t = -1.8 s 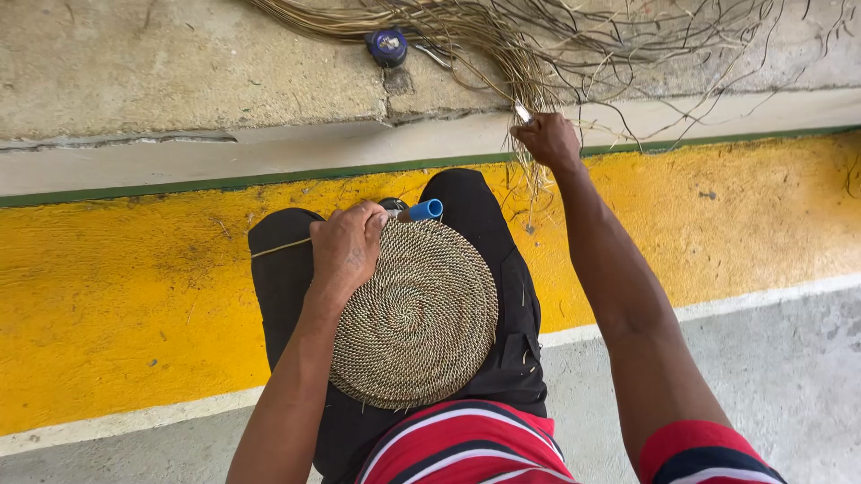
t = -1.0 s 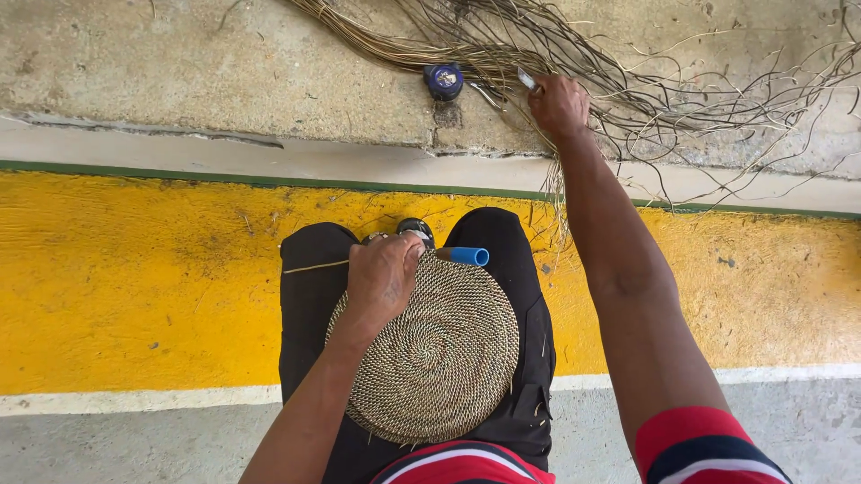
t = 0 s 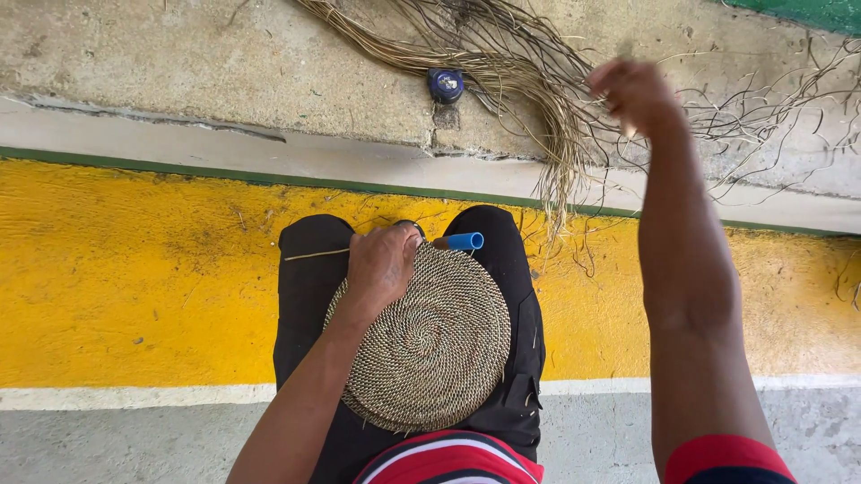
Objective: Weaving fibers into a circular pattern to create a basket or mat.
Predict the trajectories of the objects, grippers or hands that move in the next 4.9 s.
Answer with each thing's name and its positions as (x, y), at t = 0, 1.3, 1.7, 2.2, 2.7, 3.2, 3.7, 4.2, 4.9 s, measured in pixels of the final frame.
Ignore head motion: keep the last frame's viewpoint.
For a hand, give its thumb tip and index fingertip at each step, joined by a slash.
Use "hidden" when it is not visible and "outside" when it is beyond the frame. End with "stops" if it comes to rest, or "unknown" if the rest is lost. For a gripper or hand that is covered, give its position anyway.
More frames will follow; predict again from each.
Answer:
round woven fiber mat: (417, 337) (420, 319) stops
small wooden-handled knife: (627, 118) (539, 365) (568, 405) (618, 330) (477, 284) (471, 289) (470, 285) (464, 283) (460, 318)
long pale fiber strand: hidden (415, 257) (436, 291) (438, 372) (435, 450) (436, 451) (436, 449) (444, 444) (442, 443)
left hand: (418, 241)/(417, 240) (346, 180)/(353, 176) (328, 173)/(335, 170) (347, 203)/(357, 203) (448, 302)/(449, 300) (451, 322)/(447, 325) (440, 313)/(436, 316) (436, 320)/(432, 313) (448, 331)/(440, 335)
right hand: (608, 73)/(595, 86) (518, 371)/(517, 369) (548, 410)/(549, 413) (600, 340)/(590, 336) (475, 295)/(469, 262) (468, 303)/(466, 277) (470, 302)/(465, 268) (467, 293)/(459, 273) (466, 322)/(452, 311)

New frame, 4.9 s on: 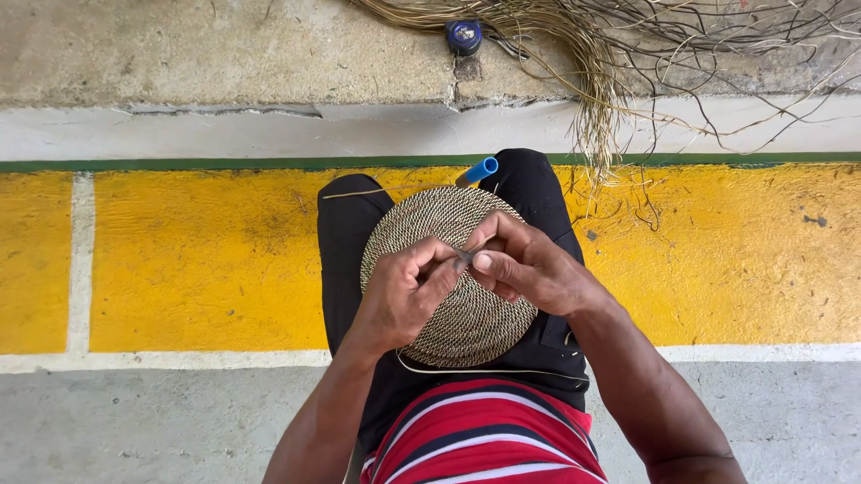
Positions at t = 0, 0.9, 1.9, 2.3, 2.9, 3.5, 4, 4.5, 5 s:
round woven fiber mat: (449, 277) (449, 277) (456, 242) (449, 199) (444, 228) (441, 207) (439, 217) stops
small wooden-handled knife: (479, 255) (468, 41) (505, 54) stops
blue-handled awl: (478, 172) (478, 172) (478, 172) (478, 172) (524, 280) (529, 355) stops
long pale fiber strand: (464, 371) (441, 348) (606, 284) (529, 190) (514, 177) (536, 117) (620, 179) (610, 171) (610, 215)
left hand: (463, 264)/(459, 272) (443, 264)/(452, 269) (446, 151)/(449, 151) (449, 113)/(449, 118) (489, 205)/(486, 193) (478, 149)/(476, 148) (467, 171)/(462, 166) (470, 176)/(464, 168) (485, 195)/(472, 182)
right hand: (481, 256)/(471, 249) (478, 56)/(479, 50) outside/(854, 158) (838, 142)/(804, 156) (525, 236)/(521, 233) (553, 296)/(557, 294) (488, 195)/(494, 191) (485, 190)/(487, 184) (499, 178)/(492, 172)

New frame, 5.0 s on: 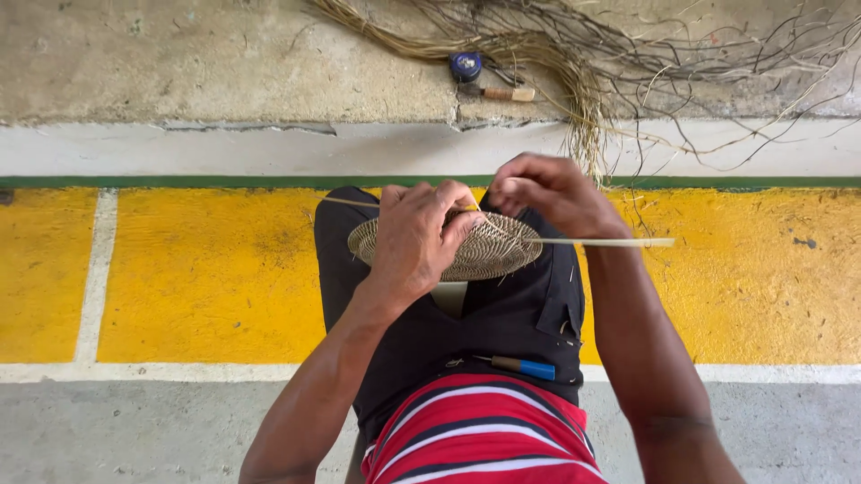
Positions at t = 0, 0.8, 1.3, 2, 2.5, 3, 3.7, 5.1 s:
long pale fiber strand: (599, 242) (544, 322) (501, 312) (498, 125) (485, 236) (573, 296) (484, 165) hidden
left hand: (484, 222)/(472, 210) (468, 209)/(475, 200) (472, 208)/(478, 201) (486, 211)/(485, 204) (480, 200)/(480, 197) (473, 197)/(474, 191) (486, 204)/(479, 193) (480, 165)/(471, 173)
right hand: (498, 209)/(491, 203) (494, 189)/(483, 191) (506, 105)/(483, 131) outside/(488, 9) (489, 197)/(476, 185) (480, 132)/(467, 142) (496, 97)/(490, 108) unknown

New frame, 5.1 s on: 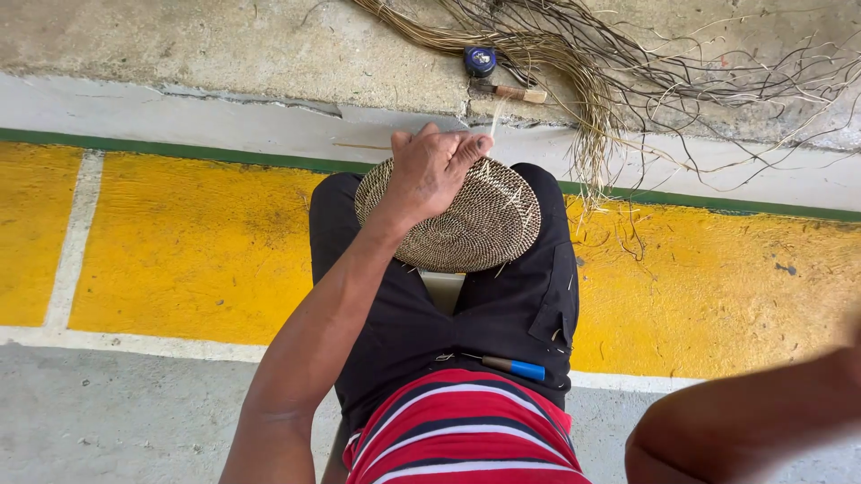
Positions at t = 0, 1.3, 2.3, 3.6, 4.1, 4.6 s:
round woven fiber mat: (448, 215) (444, 212) (446, 186) (459, 209) stops
blue-handled awl: (514, 367) (514, 367) (512, 355) (506, 247) (508, 241) (508, 239)
long pale fiber strand: hidden (545, 225) (500, 324) (497, 142) stops
left hand: (487, 148)/(476, 157) (483, 195)/(484, 170) (470, 144)/(481, 139) (487, 210)/(481, 189) (483, 211)/(479, 187) (483, 208)/(474, 184)

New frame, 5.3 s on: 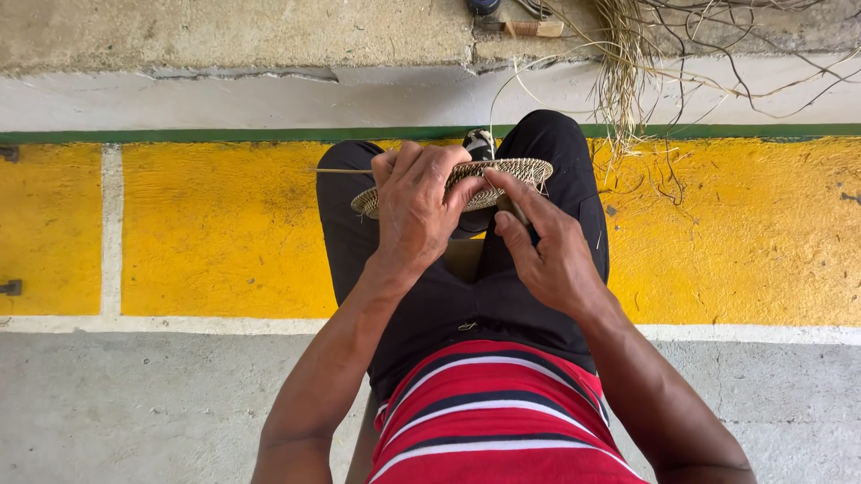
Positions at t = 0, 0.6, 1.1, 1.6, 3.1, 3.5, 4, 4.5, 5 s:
blue-handled awl: (515, 212) (513, 212) (504, 213) (495, 201) (484, 208) (482, 208) (481, 208) (478, 206) (470, 200)
left hand: (484, 182)/(469, 155) (482, 186)/(467, 160) (479, 186)/(467, 155) (477, 180)/(468, 149) (472, 181)/(444, 153) (474, 185)/(448, 159) (471, 178)/(449, 147) (468, 175)/(454, 145) (462, 180)/(454, 143)
right hand: (499, 218)/(494, 171) (496, 219)/(490, 174) (495, 215)/(486, 173) (491, 211)/(483, 175) (482, 211)/(474, 168) (479, 215)/(475, 175) (475, 212)/(467, 167) (475, 212)/(468, 165) (471, 202)/(465, 165)

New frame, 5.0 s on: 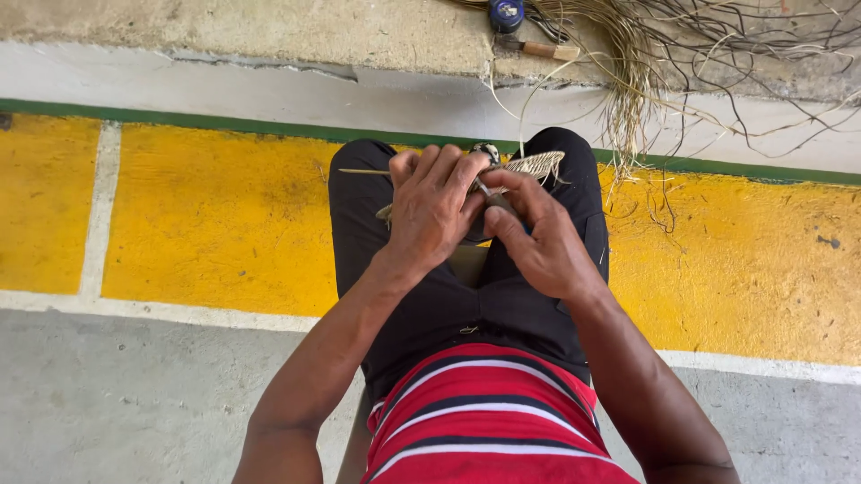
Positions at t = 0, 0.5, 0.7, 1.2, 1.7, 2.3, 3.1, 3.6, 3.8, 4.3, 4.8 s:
round woven fiber mat: (470, 184) (469, 173) (471, 180) (477, 186) (476, 191) (472, 190) (470, 184) (474, 153) (474, 159) (480, 180) (493, 190)
blue-handled awl: (502, 207) (513, 191) (521, 202) (518, 218) (518, 216) (517, 218) (507, 199) (554, 211) (547, 210) (526, 227) (514, 220)
left hand: (484, 189)/(483, 152) (472, 175)/(463, 149) (488, 173)/(487, 156) (494, 186)/(484, 168) (495, 193)/(489, 170) (491, 195)/(487, 171) (485, 178)/(475, 156) (467, 107)/(467, 82) (470, 112)/(464, 95) (483, 142)/(467, 132) (484, 173)/(489, 152)
right hand: (492, 211)/(489, 175) (516, 192)/(510, 164) (521, 211)/(515, 178) (516, 222)/(511, 182) (518, 223)/(507, 188) (506, 218)/(506, 185) (510, 209)/(497, 178) (547, 218)/(553, 177) (539, 216)/(544, 175) (513, 226)/(513, 190) (504, 224)/(508, 180)

